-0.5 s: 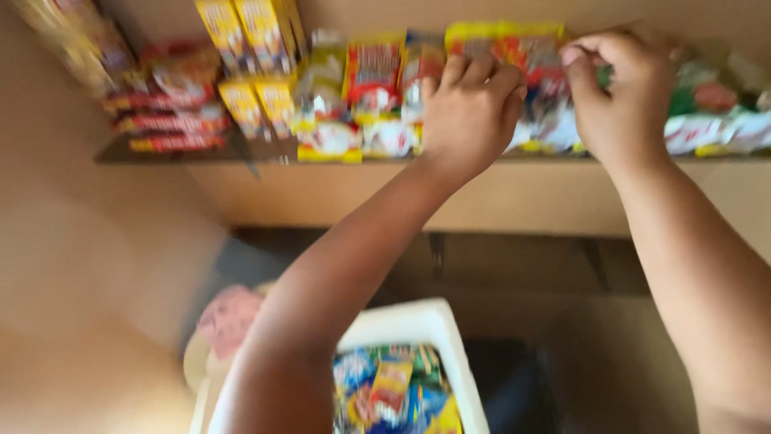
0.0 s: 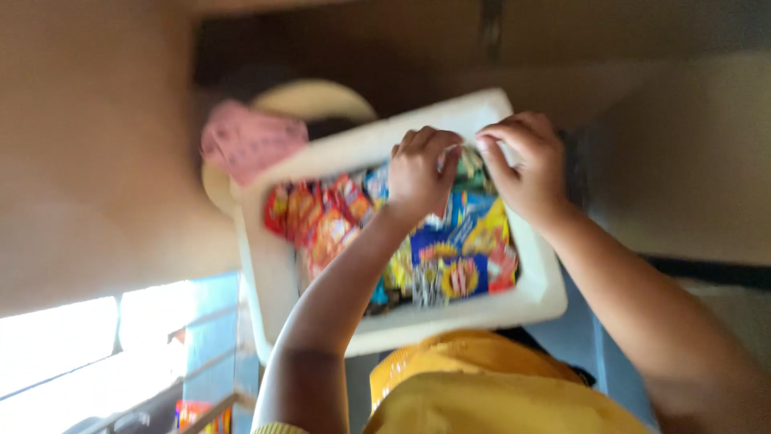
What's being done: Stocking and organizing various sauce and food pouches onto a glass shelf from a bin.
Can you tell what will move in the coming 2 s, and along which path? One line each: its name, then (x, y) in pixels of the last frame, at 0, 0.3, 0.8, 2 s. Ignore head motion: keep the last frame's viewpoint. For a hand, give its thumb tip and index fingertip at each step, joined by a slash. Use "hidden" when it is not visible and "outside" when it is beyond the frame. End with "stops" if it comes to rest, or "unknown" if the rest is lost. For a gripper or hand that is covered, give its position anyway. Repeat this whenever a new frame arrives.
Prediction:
yellow and red Mang Tomas sauce pouch: (434, 189) (428, 174) (425, 180) hidden
left hand: (457, 154)/(456, 141) (429, 197)/(406, 176) (427, 211)/(410, 191) outside
right hand: (484, 138)/(485, 135) (441, 202)/(444, 190) (448, 179)/(438, 183) outside

